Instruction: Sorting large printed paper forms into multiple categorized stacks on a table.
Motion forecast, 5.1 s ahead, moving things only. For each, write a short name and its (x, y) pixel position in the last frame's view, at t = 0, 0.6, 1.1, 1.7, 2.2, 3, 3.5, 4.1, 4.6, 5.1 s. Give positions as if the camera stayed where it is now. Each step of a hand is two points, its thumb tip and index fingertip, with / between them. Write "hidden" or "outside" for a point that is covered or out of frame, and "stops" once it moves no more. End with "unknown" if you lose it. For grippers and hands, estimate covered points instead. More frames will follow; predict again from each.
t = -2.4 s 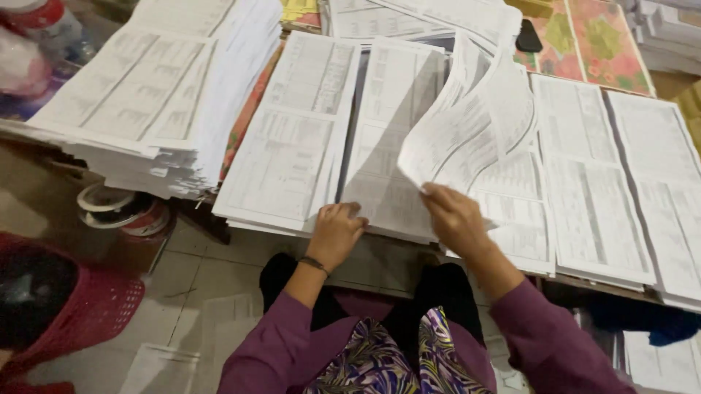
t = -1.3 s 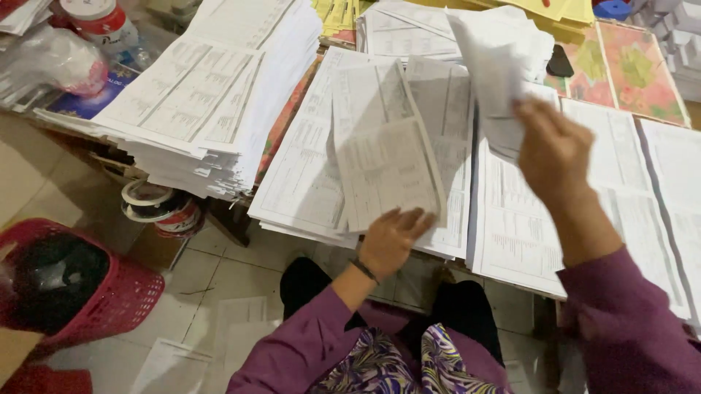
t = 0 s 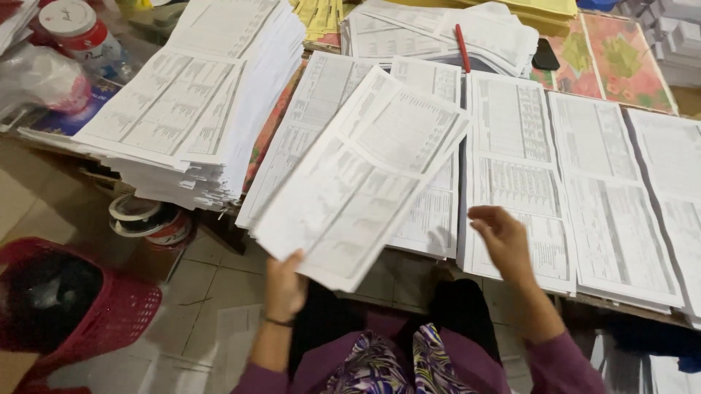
set of printed paper forms: (367, 173) (388, 218) (400, 196) (396, 222) (399, 221) (426, 205) (316, 126) (194, 56) (203, 66) hidden
left hand: (306, 249)/(300, 239) (229, 212)/(241, 193) (245, 180)/(231, 186) (275, 189)/(264, 179) (277, 188)/(273, 193) (264, 189)/(264, 200) (168, 203)/(176, 205) (164, 151)/(162, 141) (155, 142)/(149, 142) (382, 189)/(392, 172)
right hand: (475, 225)/(472, 213) (547, 207)/(542, 210) (556, 225)/(554, 227) (525, 229)/(528, 221) (518, 230)/(534, 226) (573, 219)/(565, 232) (542, 215)/(531, 216) (535, 230)/(528, 230) (531, 228)/(525, 227) (639, 264)/(646, 250)

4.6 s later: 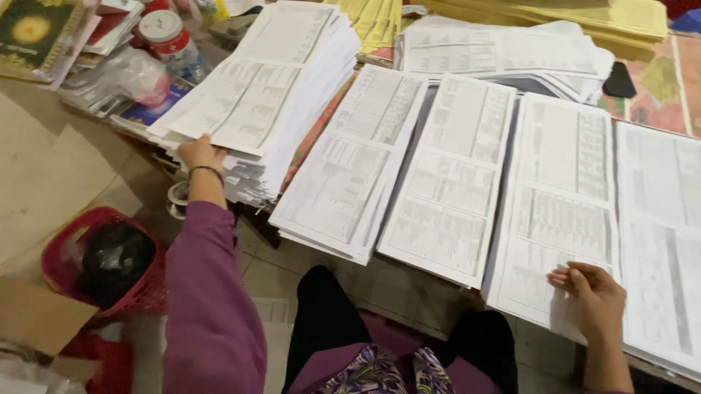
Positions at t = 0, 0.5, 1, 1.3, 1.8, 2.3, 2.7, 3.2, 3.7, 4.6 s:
set of printed paper forms: outside outside outside outside outside outside outside (700, 219) (592, 233) (474, 183)
left hand: (211, 139)/(207, 138) (411, 208)/(423, 191) (617, 367)/(648, 334) (624, 345)/(630, 344) (626, 352)/(627, 353) (629, 351)/(626, 342) (679, 315)/(698, 298) (510, 317)/(511, 304) (523, 300)/(521, 294) (418, 251)/(417, 244)
right hand: (572, 271)/(565, 268) outside outside outside outside outside outside (669, 295)/(648, 293) (541, 319)/(546, 309) (428, 263)/(431, 254)

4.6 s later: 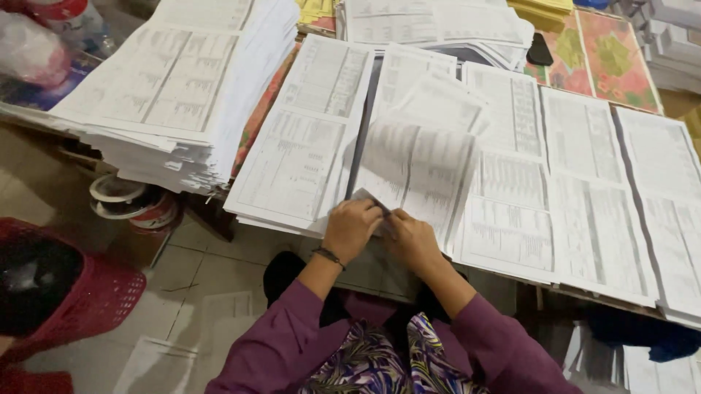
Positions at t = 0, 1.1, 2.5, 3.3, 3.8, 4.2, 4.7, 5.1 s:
set of printed paper forms: (425, 148) (418, 55) (333, 164) (351, 220) (403, 126) (391, 155) (389, 185) (387, 212)
left hand: (378, 219)/(376, 213) (387, 221)/(400, 213) (249, 235)/(250, 218) (176, 195)/(198, 189) (203, 143)/(205, 146) (235, 143)/(238, 137) (243, 152)/(243, 143) (260, 180)/(255, 179)
right hand: (389, 230)/(391, 221) (451, 118)/(428, 105) (468, 193)/(462, 189) (498, 230)/(499, 219) (574, 188)/(579, 168) (542, 195)/(538, 182) (536, 200)/(536, 189) (510, 216)/(514, 219)

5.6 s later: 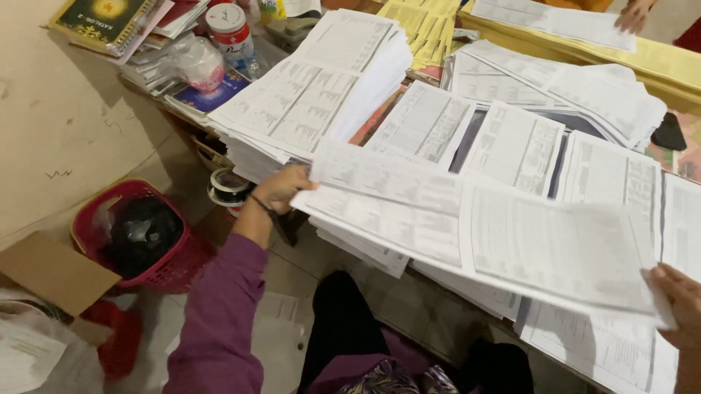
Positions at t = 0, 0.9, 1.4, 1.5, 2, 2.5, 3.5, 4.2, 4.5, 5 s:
set of printed paper forms: (469, 228) (308, 73) hidden hidden hidden hidden (305, 77) stops
set of printed paper forms: outside outside outside outside outside outside (663, 262) (563, 205) (534, 193) (656, 166)
left hand: (321, 189)/(330, 181) (245, 128)/(247, 113) unknown
right hand: (648, 271)/(636, 278) (613, 316)/(606, 314) outside outside outside outside (649, 355)/(643, 347) (473, 288)/(468, 282) (550, 260)/(553, 263) outside

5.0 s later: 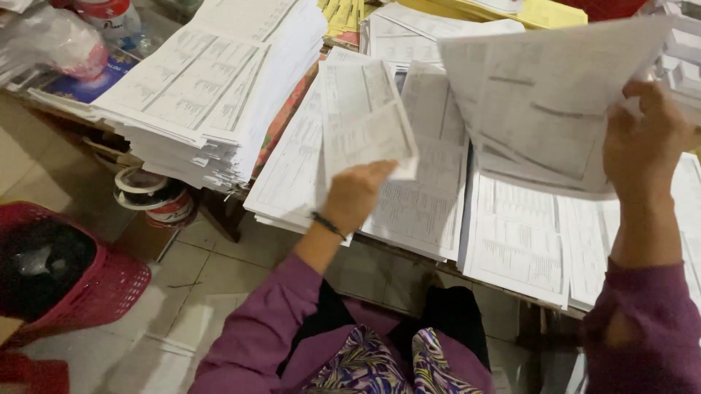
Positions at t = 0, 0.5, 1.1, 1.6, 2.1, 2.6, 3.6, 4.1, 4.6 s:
set of printed paper forms: (548, 104) (421, 161) (408, 169) (384, 236) (429, 141) (404, 171) (392, 223) stops
left hand: (372, 179)/(392, 166) (353, 272)/(349, 244) (360, 253)/(362, 243) (234, 239)/(248, 221) (242, 152)/(212, 170) (276, 143)/(269, 132) (275, 181)/(267, 187) (279, 181)/(273, 181) (281, 181)/(281, 177)
right hand: (618, 113)/(614, 100) (401, 239)/(377, 223) (388, 266)/(375, 225) (545, 213)/(538, 200) (591, 217)/(598, 201) (549, 209)/(552, 198) (512, 229)/(518, 230) (515, 225)/(525, 222) (521, 231)/(529, 219)

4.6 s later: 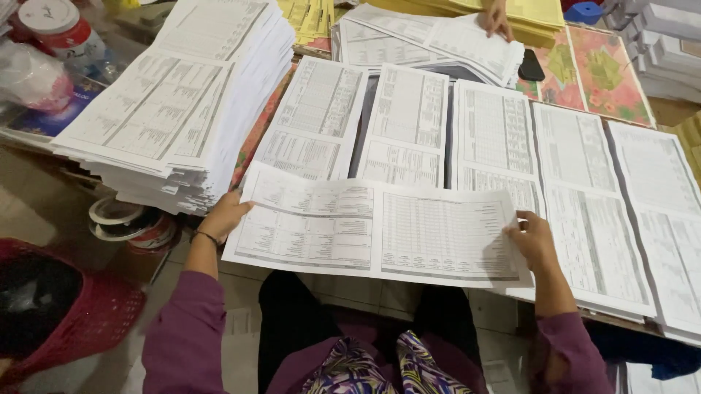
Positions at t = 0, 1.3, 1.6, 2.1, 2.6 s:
set of printed paper forms: (376, 228) (387, 229) (358, 175) (173, 39) (176, 69)
left hand: (258, 198)/(259, 194) (234, 207)/(247, 192) (185, 213)/(200, 198) (124, 146)/(120, 137) (132, 126)/(93, 139)
right hand: (504, 227)/(513, 214) (533, 230)/(527, 231) (549, 205)/(545, 211) (502, 232)/(497, 229) (500, 227)/(495, 226)

